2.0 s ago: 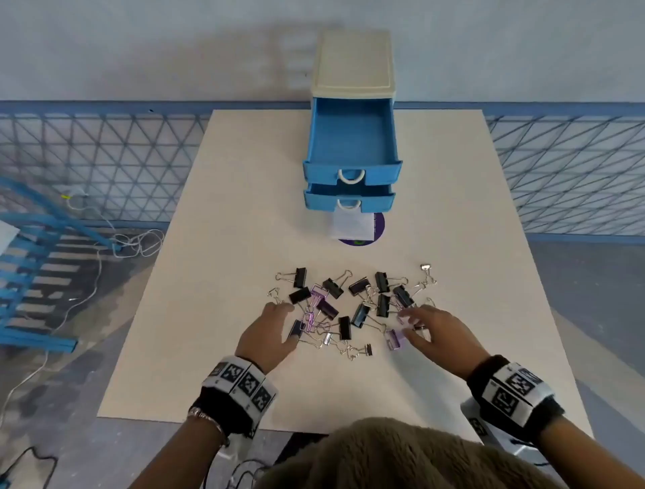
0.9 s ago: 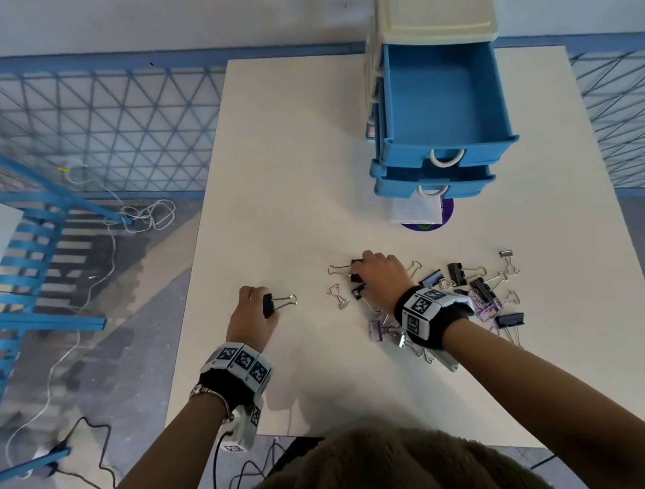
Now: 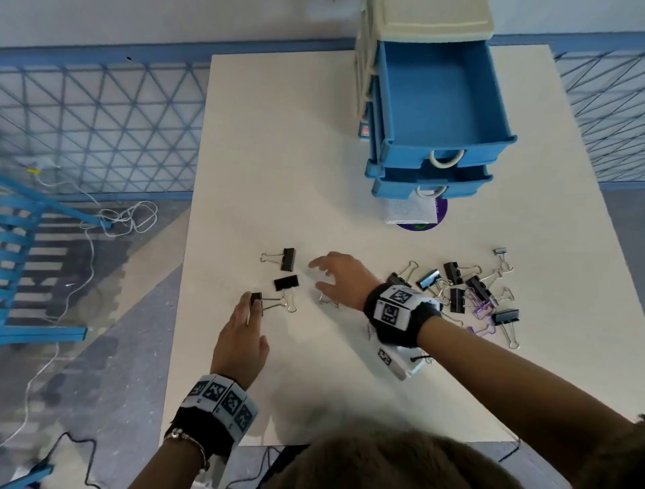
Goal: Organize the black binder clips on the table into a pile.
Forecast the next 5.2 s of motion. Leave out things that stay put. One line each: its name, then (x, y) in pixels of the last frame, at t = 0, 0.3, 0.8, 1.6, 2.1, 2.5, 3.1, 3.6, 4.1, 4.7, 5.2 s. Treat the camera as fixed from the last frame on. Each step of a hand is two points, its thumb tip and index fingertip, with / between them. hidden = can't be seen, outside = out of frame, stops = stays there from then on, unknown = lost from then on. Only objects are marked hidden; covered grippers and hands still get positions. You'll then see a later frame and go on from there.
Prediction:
black binder clip: (396, 280) (396, 280) (403, 288) (411, 264) (367, 262) (332, 260) (281, 258) (279, 263) stops
black binder clip: (428, 279) (428, 279) (428, 279) (432, 277) (408, 266) (389, 258) (299, 272) stops
black binder clip: (453, 272) (453, 273) (455, 274) (460, 264) (463, 264) (451, 257) (345, 251) (331, 251) stops
silver binder clip: (328, 299) (328, 299) (328, 299) (328, 299) (328, 299) (328, 299) (328, 299) (341, 304) (334, 335) (373, 353) (406, 369)
silver binder clip: (404, 343) (404, 343) (404, 343) (404, 343) (404, 343) (404, 343) (404, 343) (404, 343) (404, 343) (401, 343) (424, 368)
silver binder clip: (446, 352) (446, 352) (446, 352) (446, 352) (446, 352) (446, 352) (446, 352) hidden hidden (440, 345) (458, 363)
left hand: (263, 336)/(256, 299) (316, 315)/(321, 288) (405, 293)/(405, 270) (429, 284)/(430, 257) (423, 287)/(450, 265) (390, 265)/(386, 243) (292, 290)/(298, 261) (330, 327)/(342, 295) (331, 386)/(350, 349) (391, 381)/(405, 343) (422, 425)/(429, 376)
right hand: (320, 282)/(311, 266) (422, 282)/(416, 270) (464, 289)/(464, 268) (461, 274)/(453, 252) (468, 269)/(458, 255) (451, 260)/(445, 244) (350, 250)/(341, 243) (385, 281)/(376, 257) (423, 372)/(411, 353) (427, 412)/(427, 364) (467, 425)/(456, 383)

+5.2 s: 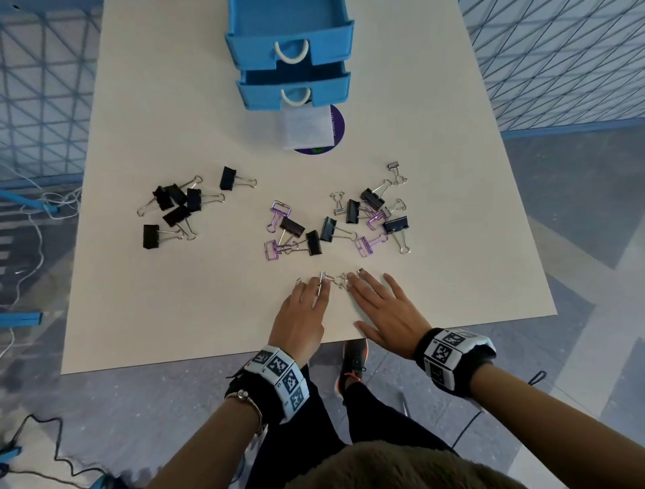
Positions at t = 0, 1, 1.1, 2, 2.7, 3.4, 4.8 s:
black binder clip: (292, 227) (295, 228) (297, 228) (246, 209) (184, 271) (177, 264) (177, 264)
black binder clip: (313, 243) (313, 243) (313, 243) (324, 242) (221, 238) (191, 232) (191, 232)
black binder clip: (329, 229) (326, 232) (327, 234) (323, 226) (269, 230) (214, 234) (214, 234)
purple binder clip: (272, 250) (272, 250) (272, 250) (272, 250) (272, 250) (272, 250) (304, 240)
silver binder clip: (305, 282) (326, 285) stops
silver binder clip: (322, 280) (340, 275) stops
silver binder clip: (358, 274) hidden hidden hidden hidden hidden (372, 271)
left hand: (317, 329)/(324, 285) (284, 239)/(297, 211) (282, 233)/(299, 207) (248, 213)/(243, 202) (180, 283)/(175, 260) (238, 280)/(240, 245) (302, 244)/(298, 219)
right hand: (356, 322)/(353, 290) (326, 240)/(317, 217) (327, 238)/(318, 220) (326, 244)/(311, 236) (222, 240)/(215, 229) (288, 228)/(279, 209) (359, 234)/(345, 206)

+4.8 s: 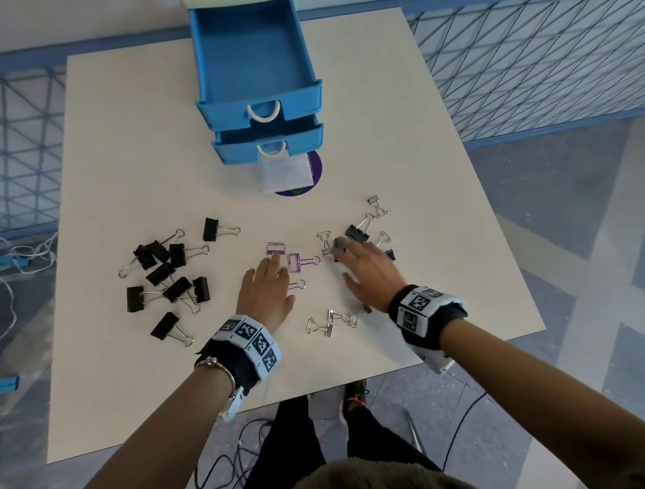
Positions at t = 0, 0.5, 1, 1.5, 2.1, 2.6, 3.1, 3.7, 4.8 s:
black binder clip: (144, 256) (144, 256) (144, 256) (144, 256) (144, 256) (144, 256) (144, 256) (144, 256) (124, 252)
black binder clip: (211, 229) (211, 229) (211, 229) (211, 229) (211, 229) (211, 229) (211, 229) (211, 229) (189, 248)
black binder clip: hidden (343, 254) (345, 234) (347, 215) (331, 223) (318, 230) (216, 312) hidden (173, 354)
black binder clip: (357, 234) (357, 234) (357, 234) (357, 234) (373, 231) (322, 225) (219, 305) (208, 318) (186, 321)
black binder clip: (389, 255) (378, 259) (412, 251) (417, 245) (432, 254) (381, 235) (244, 281) (221, 269) hidden
left hand: (292, 289)/(285, 263) (342, 261)/(345, 234) (352, 250)/(360, 232) (357, 217)/(342, 209) (378, 225)/(366, 210) (332, 230)/(317, 217) (223, 310)/(207, 294) (187, 324)/(165, 305) (156, 260)/(127, 234)
right hand: (347, 274)/(331, 247) (368, 266)/(382, 248) (411, 256)/(412, 246) (416, 248)/(417, 237) (429, 258)/(428, 246) (374, 242)/(374, 228) (236, 288)/(231, 274) (197, 284)/(200, 232) (192, 330)/(176, 260)

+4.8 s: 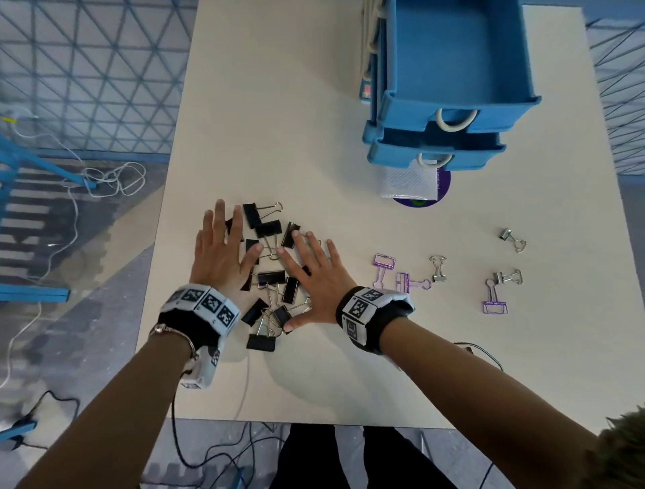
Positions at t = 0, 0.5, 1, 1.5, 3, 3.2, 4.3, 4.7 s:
black binder clip: (231, 225) (239, 237) (246, 250) stops
black binder clip: (251, 250) (254, 261) (256, 272) stops
black binder clip: (252, 216) (260, 233) (262, 239) stops
black binder clip: (268, 229) (275, 250) stops
purple binder clip: (383, 263) (383, 263) (383, 263) (383, 263) (383, 263) (383, 263) (383, 263) (405, 251)
purple binder clip: hidden (384, 304) (384, 304) (384, 304) (384, 304) (384, 304) (384, 304) (411, 292)
purple binder clip: (404, 282) (404, 282) (404, 282) (404, 282) (404, 282) (404, 282) (404, 282) (419, 275)
purple binder clip: (494, 305) (494, 305) (493, 305) (492, 305) (575, 294) (567, 285) (464, 274) (445, 269)
silver binder clip: (509, 237) (509, 237) (509, 237) (509, 237) (507, 237) (511, 256) hidden hidden
silver binder clip: (438, 268) (438, 268) (438, 268) (438, 268) (478, 209) (490, 230) hidden hidden
silver binder clip: (507, 277) (507, 277) (507, 277) (507, 277) (500, 216) (509, 245) hidden hidden
left hand: (262, 243)/(238, 207) (276, 260)/(266, 226) (355, 262)/(344, 221) (411, 302)/(414, 263) (512, 267)/(517, 230) (515, 294)/(519, 255) (424, 337)/(392, 278) (435, 307)/(414, 265)
right hand: (284, 326)/(281, 247) (289, 335)/(287, 263) (420, 317)/(436, 251) (482, 348)/(497, 299) (575, 332)/(557, 290) (549, 315)/(559, 281) (461, 328)/(431, 284) (443, 322)/(422, 278)

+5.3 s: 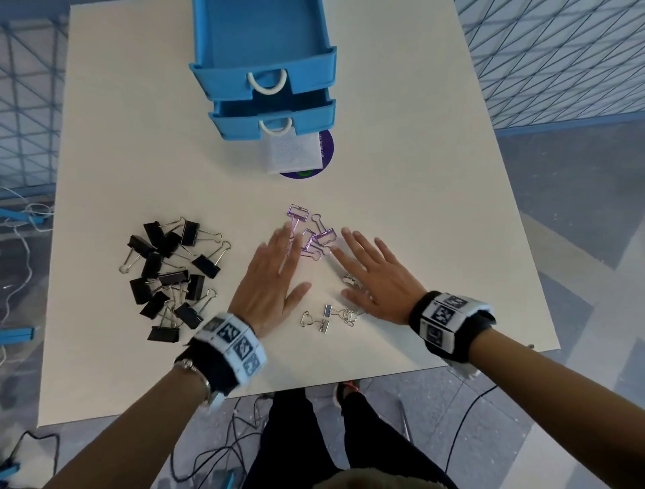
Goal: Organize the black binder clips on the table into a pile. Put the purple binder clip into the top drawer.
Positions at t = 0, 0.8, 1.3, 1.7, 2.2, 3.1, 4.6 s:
purple binder clip: (306, 249) (306, 249) (306, 249) (306, 249) (306, 249) (306, 249) (295, 269)
left hand: (311, 279)/(302, 235) (336, 357)/(320, 303) (329, 327)/(321, 306) (272, 262)/(283, 237) (278, 241)/(296, 211) (254, 246)/(264, 233) (293, 307)/(299, 264)
right hand: (339, 288)/(334, 249) (347, 351)/(342, 305) (340, 308)/(339, 283) (329, 248)/(324, 228) (337, 238)/(334, 230) (304, 246)/(304, 228) (311, 248)/(316, 227)

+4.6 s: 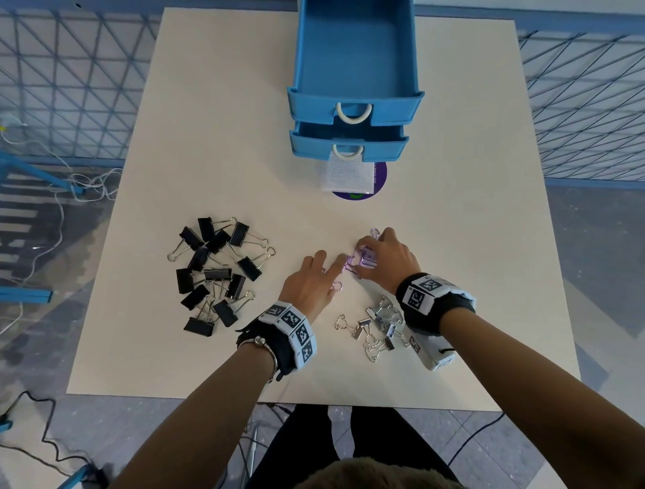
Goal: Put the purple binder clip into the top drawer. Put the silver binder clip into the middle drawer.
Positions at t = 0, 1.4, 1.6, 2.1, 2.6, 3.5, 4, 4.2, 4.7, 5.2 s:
blue top drawer: (356, 60) (356, 60) (356, 60) (356, 60) (356, 60) (358, 58) (357, 27) (359, 12) outside hidden
purple binder clip: hidden hidden hidden (349, 213) (364, 46) (359, 61) (359, 61) hidden hidden hidden
purple binder clip: (332, 286) (342, 273) (341, 272) (361, 213) (358, 168) (351, 77) (351, 77) hidden hidden hidden
purple binder clip: (352, 262) (357, 38) (367, 36) (367, 36) (367, 36) (367, 36) (367, 36) hidden hidden hidden
purple binder clip: (368, 256) (374, 34) (368, 11) (368, 11) (368, 11) (368, 11) (368, 11) hidden hidden hidden
left hand: (325, 323)/(337, 282) (314, 319)/(325, 287) (311, 318)/(327, 285) (353, 221)/(357, 199) (364, 34)/outside (320, 101)/(309, 97) (325, 37)/(311, 35) (332, 15)/(318, 20) (360, 61)/(359, 32) (367, 273)/(379, 257)
right hand: (353, 270)/(359, 250) (367, 26)/outside (379, 50)/(370, 15) (413, 238)/(404, 226) (428, 292)/(426, 287) (428, 284)/(429, 275) (427, 284)/(430, 272) (428, 284)/(430, 270) (421, 297)/(431, 265) (420, 298)/(433, 264)

